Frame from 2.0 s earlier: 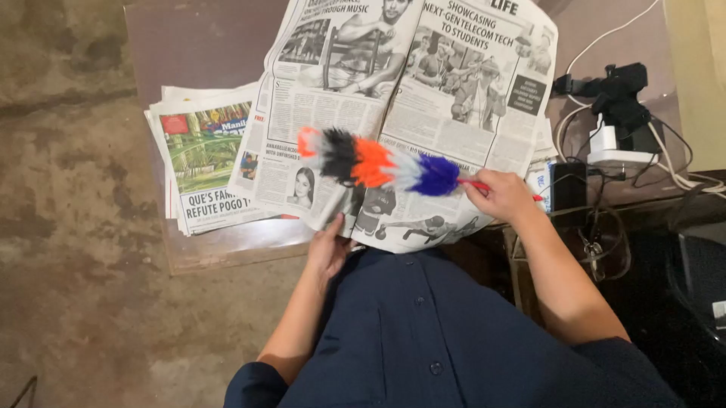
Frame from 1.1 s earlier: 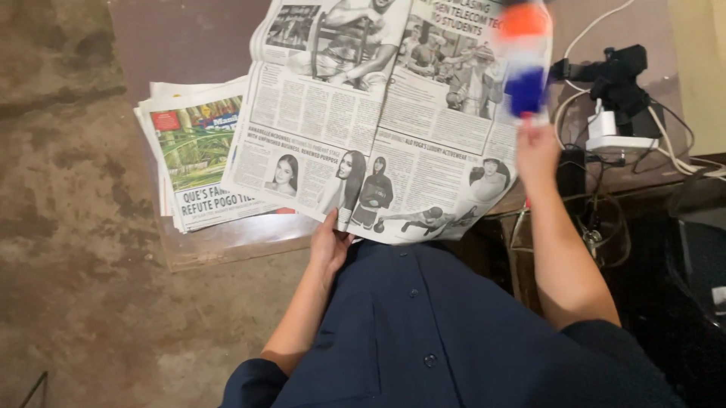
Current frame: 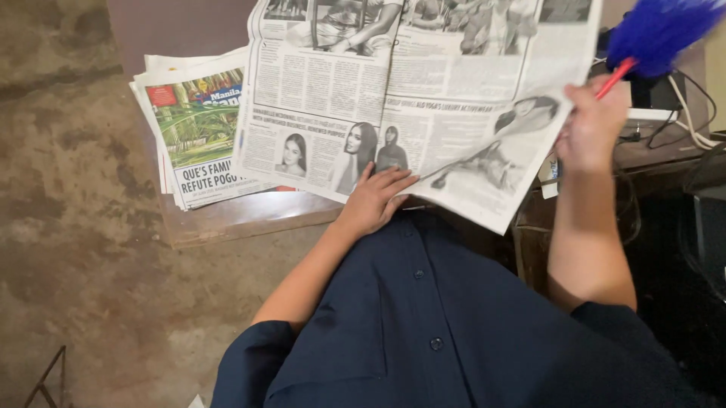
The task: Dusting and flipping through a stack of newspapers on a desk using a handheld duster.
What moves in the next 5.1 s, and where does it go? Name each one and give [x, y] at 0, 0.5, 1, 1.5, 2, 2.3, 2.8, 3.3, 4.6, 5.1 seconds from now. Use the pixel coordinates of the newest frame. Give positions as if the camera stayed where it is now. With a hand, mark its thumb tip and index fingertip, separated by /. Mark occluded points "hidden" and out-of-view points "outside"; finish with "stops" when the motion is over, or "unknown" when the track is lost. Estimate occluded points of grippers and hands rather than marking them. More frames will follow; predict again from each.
multicolored feather duster: [658, 28] [520, 29] [363, 30] [183, 31] [482, 23] [454, 41] [504, 3] [469, 155] [583, 28] [575, 28]
newspaper with 'NSC doubts China' headline: [391, 85] [428, 87] [464, 89] [385, 83] [386, 76] [385, 82] [413, 78] [411, 120] [406, 59] [329, 53]
left hand: [405, 198]/[415, 177] [419, 161]/[423, 147] [328, 119]/[296, 113] [325, 141]/[329, 141] [303, 122]/[320, 124] [332, 143]/[325, 142] [349, 160]/[352, 156] [324, 199]/[330, 186] [404, 141]/[409, 121] [251, 108]/[254, 98]

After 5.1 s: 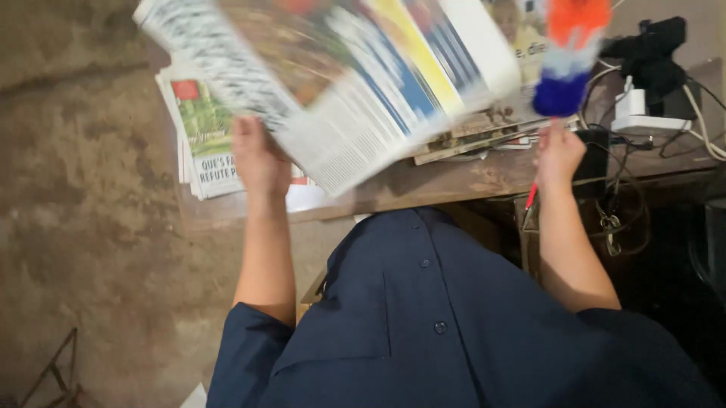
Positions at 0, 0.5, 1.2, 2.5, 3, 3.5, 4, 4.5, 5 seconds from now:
multicolored feather duster: [569, 57] [557, 54] [536, 105] [630, 75] [630, 75] [630, 75] [630, 75] [630, 75] [553, 78]
newspaper with 'NSC doubts China' headline: [335, 74] [247, 125] [254, 120] [381, 162] [391, 102] [385, 126] [393, 152] [351, 134] [282, 130]
small stack of folded newspapers: [204, 136] [204, 136] [204, 136] [377, 164] [390, 91] [381, 116] [392, 146] [351, 138] [282, 133]
left hand: [258, 123]/[262, 114] [259, 180]/[258, 176] [220, 175]/[209, 173] [343, 184]/[322, 182] [307, 155]/[305, 144] [326, 175]/[290, 112] [325, 159]/[302, 143] [301, 162]/[293, 165] [306, 146]/[294, 134]
right hand: [559, 120]/[543, 133] [551, 115]/[536, 126] [539, 134]/[556, 123] [438, 166]/[449, 169] [436, 137]/[450, 128] [442, 142]/[454, 109] [432, 158]/[437, 147] [413, 177]/[427, 170] [559, 158]/[575, 149]

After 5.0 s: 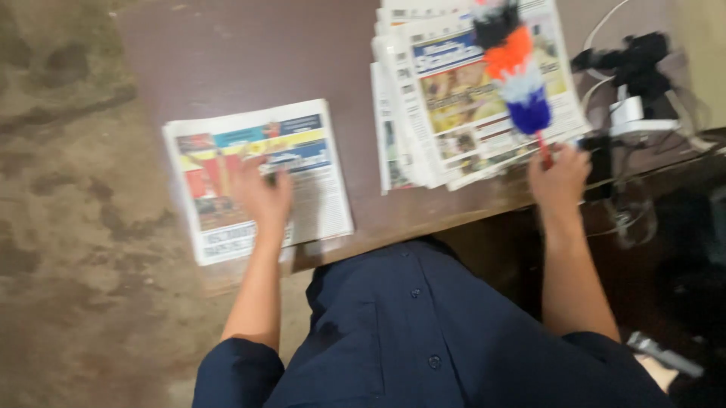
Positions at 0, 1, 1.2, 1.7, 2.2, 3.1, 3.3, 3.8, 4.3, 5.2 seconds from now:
multicolored feather duster: [520, 85] [570, 50] [490, 88] [564, 37] [487, 83] [402, 115] [409, 117] [455, 104] [450, 109] [445, 107]
left hand: [287, 171]/[273, 162] [425, 150]/[421, 132] [428, 148]/[424, 131] [413, 158]/[410, 146] [408, 128]/[392, 111] [359, 94]/[344, 92] [384, 113]/[368, 106] [421, 135]/[416, 130] [393, 108]/[372, 83] [392, 104]/[376, 94]
right hand: [535, 158]/[549, 147] [570, 120]/[571, 105] [526, 147]/[527, 130] [575, 119]/[573, 98] [532, 139]/[523, 126] [455, 154]/[441, 132] [459, 165]/[451, 142] [501, 160]/[497, 144] [495, 164]/[494, 147] [492, 163]/[487, 148]

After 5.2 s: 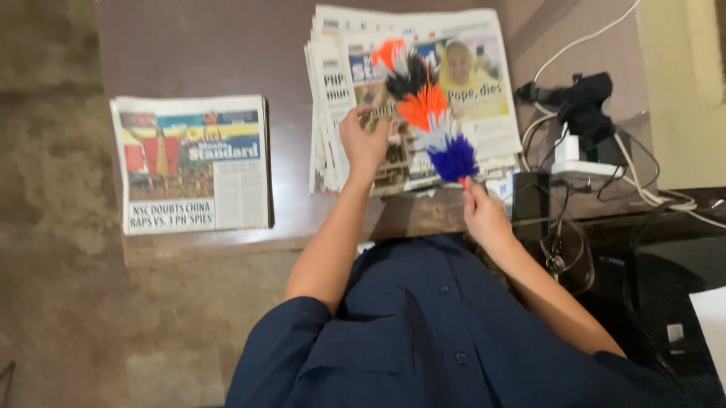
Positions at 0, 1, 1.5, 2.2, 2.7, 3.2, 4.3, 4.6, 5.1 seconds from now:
multicolored feather duster: [438, 133] [438, 133] [419, 152] [421, 154] [420, 163] [423, 162] [484, 118] [483, 117] [664, 114]
newspaper with Pope Francis headline: [429, 100] [429, 100] [429, 100] [429, 100] [429, 100] [429, 100] [426, 114] [421, 114] [470, 68]
left hand: [386, 121]/[372, 109] [381, 125]/[354, 107] [379, 155]/[350, 138] [378, 150]/[353, 124] [373, 161]/[358, 142] [366, 161]/[354, 142] [377, 81]/[361, 82] [383, 176]/[372, 179] [352, 122]/[353, 113]
right hand: [466, 195]/[464, 181] [463, 201]/[460, 190] [462, 207]/[457, 198] [456, 208]/[453, 205] [450, 218]/[456, 211] [456, 211]/[456, 205] [497, 175]/[497, 171] [498, 176]/[498, 172] [591, 182]/[608, 165]

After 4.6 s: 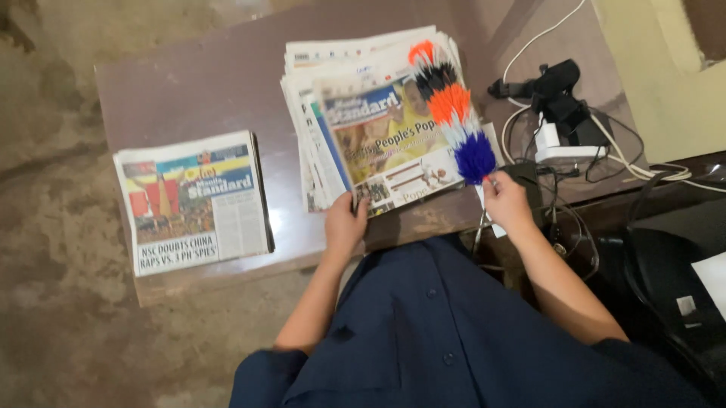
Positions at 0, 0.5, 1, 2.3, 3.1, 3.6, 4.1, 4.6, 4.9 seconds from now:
multicolored feather duster: [462, 130] [620, 112] [439, 145] [477, 128] [488, 131] [528, 137] [449, 37] [431, 54] [369, 125]
newspaper with Pope Francis headline: [397, 138] [400, 111] [393, 150] [376, 121] [380, 113] [402, 135] [341, 111] [323, 119] [326, 135]
left hand: [369, 202]/[358, 206] [302, 171]/[303, 162] [331, 116]/[305, 103] [444, 213]/[448, 205] [410, 236]/[408, 234] [387, 220]/[385, 219] [226, 199]/[236, 178] [235, 241]/[243, 232] [239, 236]/[248, 230]
right hand: [485, 185]/[486, 182] [564, 187]/[577, 169] [471, 206]/[472, 191] [496, 189]/[498, 180] [495, 186]/[497, 187] [493, 180]/[496, 184] [442, 103]/[442, 98] [438, 108]/[440, 115] [418, 140]/[422, 140]

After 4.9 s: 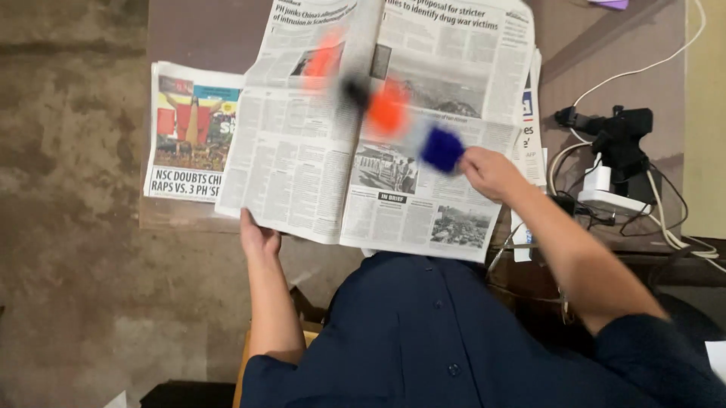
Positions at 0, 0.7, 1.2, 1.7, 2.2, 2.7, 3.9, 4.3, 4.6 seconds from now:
multicolored feather duster: [414, 128] [452, 31] [452, 57] [391, 77] [487, 96] [538, 125] [538, 118] [542, 115] [553, 114]
newspaper with Pope Francis headline: [361, 122] [356, 107] [355, 105] [357, 101] [355, 105] [365, 106] stops
left hand: [240, 205]/[250, 200] [234, 212]/[244, 201] [241, 204]/[246, 202] [250, 196]/[245, 201] [254, 200]/[231, 209] [407, 244]/[416, 231] [420, 241]/[424, 236] [417, 241]/[423, 236] [424, 235]/[419, 228]
right hand: [462, 160]/[465, 160] [479, 94]/[478, 99] [469, 113]/[458, 103] [473, 124]/[468, 129] [517, 161]/[523, 170] [494, 201]/[503, 204] [501, 188]/[511, 199] [505, 185]/[513, 196] [533, 167]/[517, 181]

